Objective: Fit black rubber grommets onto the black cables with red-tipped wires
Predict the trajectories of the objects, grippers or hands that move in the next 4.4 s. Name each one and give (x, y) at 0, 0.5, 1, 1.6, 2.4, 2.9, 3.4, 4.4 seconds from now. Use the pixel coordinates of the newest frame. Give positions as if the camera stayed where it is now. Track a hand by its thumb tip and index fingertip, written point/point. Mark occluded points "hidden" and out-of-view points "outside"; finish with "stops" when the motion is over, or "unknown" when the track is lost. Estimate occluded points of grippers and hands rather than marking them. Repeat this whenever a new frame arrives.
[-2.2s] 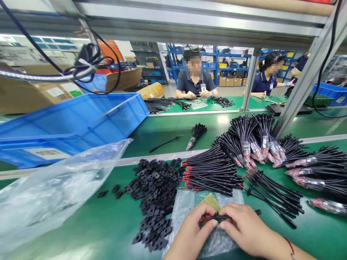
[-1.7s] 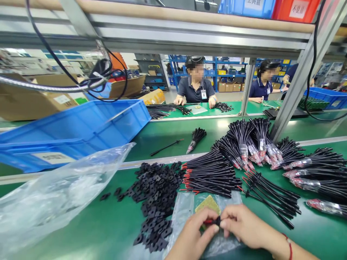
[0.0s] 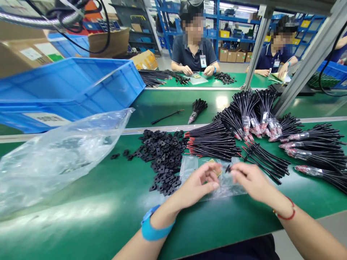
black cable with red-tipped wires: hidden hidden hidden hidden hidden (227, 151) (231, 176) (229, 175)
black rubber grommet: hidden hidden hidden hidden (188, 157) (193, 157) (199, 162) (213, 172)
left hand: (217, 179)/(218, 168) (177, 158)/(181, 158) (176, 165)/(179, 164) (181, 157)/(185, 155) (187, 159)/(191, 155) (191, 161)/(194, 155) (199, 163)/(199, 158) (214, 174)/(212, 172)
right hand: (235, 170)/(234, 175) (255, 148)/(256, 145) (240, 149)/(234, 148) (272, 139)/(270, 136) (210, 153)/(210, 150) (228, 155)/(218, 149) (227, 175)/(220, 175) (226, 176)/(221, 174)

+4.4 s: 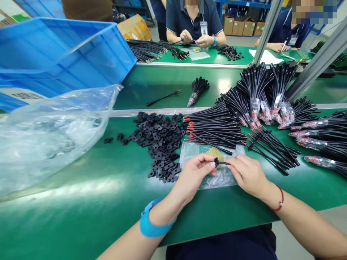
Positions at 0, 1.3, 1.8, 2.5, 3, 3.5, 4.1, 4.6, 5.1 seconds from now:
black cable with red-tipped wires: (233, 165) (232, 168) (236, 183) hidden hidden hidden hidden hidden hidden
black rubber grommet: (216, 162) (222, 164) (223, 176) hidden hidden hidden hidden hidden hidden
black cable with red-tipped wires: hidden hidden hidden hidden hidden hidden (236, 147) (237, 164) (233, 158)
black rubber grommet: hidden hidden hidden hidden hidden hidden (194, 150) (199, 151) (203, 151)
left hand: (217, 164)/(214, 161) (221, 168)/(218, 163) (222, 180)/(224, 177) (190, 146)/(192, 144) (170, 146)/(175, 148) (174, 168)/(176, 168) (194, 153)/(199, 148) (203, 154)/(203, 148) (206, 153)/(204, 148)
right hand: (231, 166)/(224, 163) (226, 169)/(225, 170) (225, 175)/(224, 190) (275, 134)/(277, 127) (212, 140)/(211, 135) (217, 139)/(217, 138) (227, 150)/(219, 142) (225, 165)/(220, 166) (225, 158)/(217, 156)

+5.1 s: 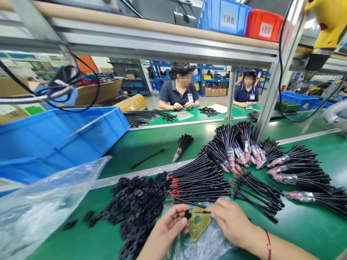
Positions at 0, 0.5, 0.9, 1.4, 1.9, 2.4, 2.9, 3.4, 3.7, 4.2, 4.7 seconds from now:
black cable with red-tipped wires: (221, 214) (219, 221) (217, 224) (218, 221) (219, 228) (224, 227) (218, 237) (223, 225) (218, 235) (217, 230) (227, 220)
black rubber grommet: (188, 214) (190, 218) (195, 221) (193, 219) (199, 228) (201, 229) (208, 236) (206, 224) (208, 236) (207, 230) (214, 219)
left hand: (190, 216)/(190, 210) (191, 221)/(192, 214) (196, 227)/(196, 220) (196, 223)/(193, 218) (203, 233)/(198, 228) (203, 235)/(200, 231) (206, 240)/(208, 243) (207, 230)/(203, 227) (209, 242)/(210, 239) (205, 238)/(207, 233) (198, 231)/(198, 211)
right hand: (213, 217)/(204, 216) (212, 222)/(203, 222) (211, 225)/(203, 224) (214, 224)/(206, 221) (212, 232)/(203, 230) (213, 228)/(212, 234) (212, 233)/(212, 251) (213, 229)/(212, 231) (212, 235)/(221, 252) (213, 235)/(213, 244) (220, 220)/(220, 224)

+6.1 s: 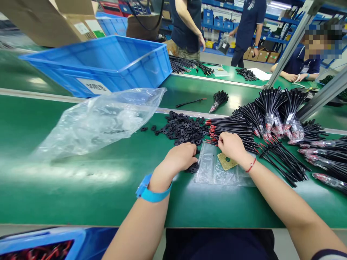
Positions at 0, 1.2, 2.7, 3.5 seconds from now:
black cable with red-tipped wires: hidden (249, 159) (242, 170) (244, 170)
black rubber grommet: hidden (224, 148) (234, 167) (237, 168)
left hand: (195, 159)/(194, 158) (224, 149)/(222, 147) (231, 170)/(237, 172) (234, 169)/(239, 171)
right hand: (220, 140)/(220, 141) (245, 158)/(238, 158) (238, 169)/(239, 179) (239, 168)/(242, 179)

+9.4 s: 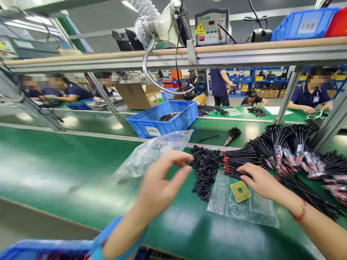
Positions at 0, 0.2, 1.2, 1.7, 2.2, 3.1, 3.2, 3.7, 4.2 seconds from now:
black cable with red-tipped wires: hidden hidden (253, 169) (261, 195) (262, 192) (259, 196) (258, 198) (258, 201) (258, 198)
black rubber grommet: hidden hidden (225, 171) (234, 174) (240, 179) (248, 192) (249, 195) (251, 199) (250, 195)
left hand: (189, 169)/(193, 161) (203, 196)/(209, 194) (225, 173)/(226, 171) (236, 175)/(235, 174) (242, 179)/(242, 179) (250, 194)/(247, 193) (249, 198)/(248, 196) (248, 202)/(253, 202) (248, 198)/(251, 196)
right hand: (244, 177)/(238, 173) (234, 177)/(231, 176) (248, 171)/(242, 168) (254, 191)/(247, 191) (259, 191)/(251, 189) (256, 197)/(256, 206) (255, 197)/(259, 210) (252, 197)/(254, 213) (256, 198)/(253, 203)

